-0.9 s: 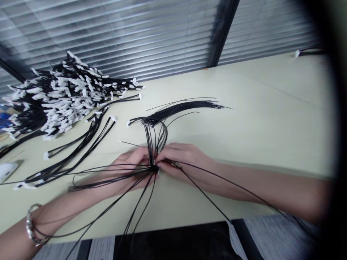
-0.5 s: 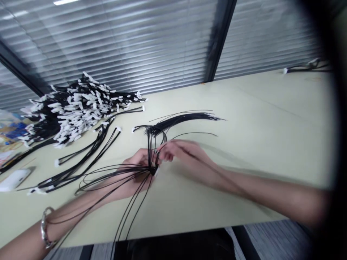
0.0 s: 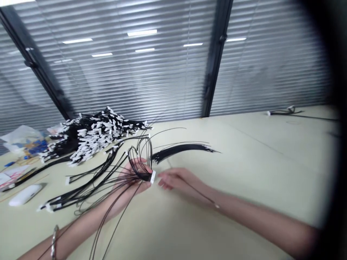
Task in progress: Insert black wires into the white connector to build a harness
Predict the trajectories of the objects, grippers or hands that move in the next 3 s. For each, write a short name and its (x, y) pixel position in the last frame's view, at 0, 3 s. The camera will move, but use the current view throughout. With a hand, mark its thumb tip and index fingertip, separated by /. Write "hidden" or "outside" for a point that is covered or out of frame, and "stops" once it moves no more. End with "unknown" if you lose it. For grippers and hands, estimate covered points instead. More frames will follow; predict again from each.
black wire harness with loose wires and white connectors: (142, 176) (217, 116)
black cable with white connectors: (95, 186) (141, 179)
single black wire: (192, 187) (182, 135)
left hand: (152, 181)/(146, 163) (138, 150)/(141, 153)
right hand: (166, 173)/(165, 182) (153, 148)/(152, 159)

